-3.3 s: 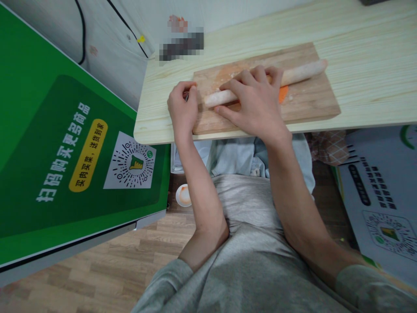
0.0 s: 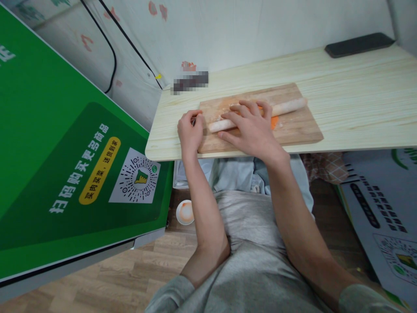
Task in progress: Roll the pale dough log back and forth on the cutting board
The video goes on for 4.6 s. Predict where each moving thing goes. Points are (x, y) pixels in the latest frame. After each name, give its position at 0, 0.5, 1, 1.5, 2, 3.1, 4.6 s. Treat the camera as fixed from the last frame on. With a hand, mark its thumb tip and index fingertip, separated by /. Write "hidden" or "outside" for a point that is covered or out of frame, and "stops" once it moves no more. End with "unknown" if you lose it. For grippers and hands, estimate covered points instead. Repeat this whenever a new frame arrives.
right hand: (217, 128)/(221, 119) (217, 128)/(221, 119) (217, 128)/(221, 119) (217, 127)/(222, 119) (217, 127)/(222, 119) (223, 136)/(221, 121) (219, 131)/(220, 119)

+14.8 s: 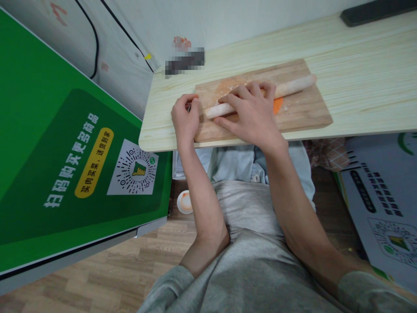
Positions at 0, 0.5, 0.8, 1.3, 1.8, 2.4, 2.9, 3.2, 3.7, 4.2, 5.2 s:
right hand: (211, 113)/(217, 102) (212, 113)/(218, 104) (213, 113)/(218, 103) (212, 113)/(218, 105) (212, 113)/(218, 103) (211, 111)/(220, 104) (212, 112)/(221, 104) (212, 112)/(220, 104) (212, 112)/(220, 105) (217, 119)/(218, 105) (219, 120)/(221, 103)

